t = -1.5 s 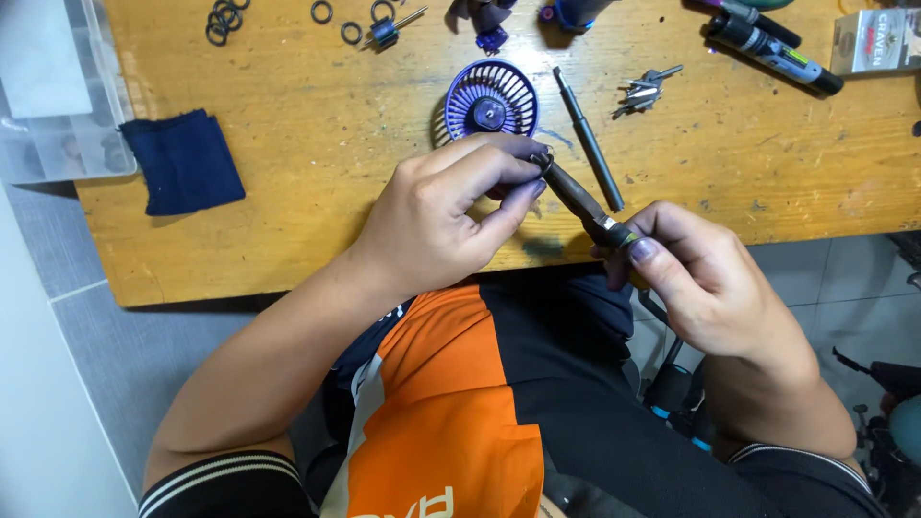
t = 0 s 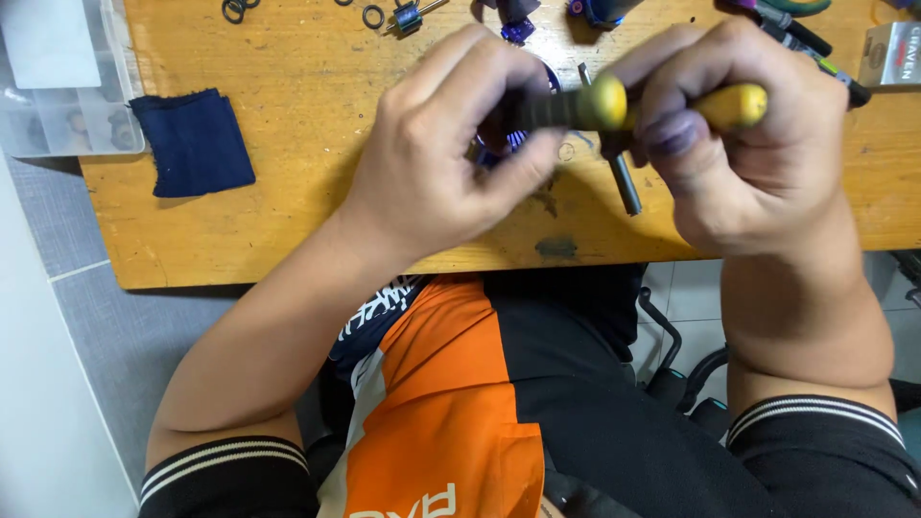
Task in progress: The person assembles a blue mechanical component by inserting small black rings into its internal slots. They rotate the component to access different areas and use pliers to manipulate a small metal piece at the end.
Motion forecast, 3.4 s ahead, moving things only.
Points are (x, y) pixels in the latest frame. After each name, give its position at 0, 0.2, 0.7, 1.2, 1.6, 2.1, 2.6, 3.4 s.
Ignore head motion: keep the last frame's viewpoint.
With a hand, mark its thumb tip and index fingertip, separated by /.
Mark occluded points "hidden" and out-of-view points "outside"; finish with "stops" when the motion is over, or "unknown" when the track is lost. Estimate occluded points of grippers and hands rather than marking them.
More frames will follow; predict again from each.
yellow-handled pliers: (604, 118) (553, 91) (552, 64) (552, 54) (560, 63) (573, 69) (593, 76) (567, 73)
left hand: (552, 122)/(532, 102) (545, 74)/(531, 46) (552, 43)/(524, 22) (558, 25)/(534, 16) (569, 20)/(561, 3) (584, 47)/(567, 13) (555, 39)/(546, 13) (499, 208)/(477, 111)
right hand: (662, 124)/(654, 122) (660, 109)/(657, 92) (664, 82)/(664, 69) (692, 9)/(683, 27) (654, 9)/(663, 14) (628, 32)/outside (674, 45)/(621, 51) outside

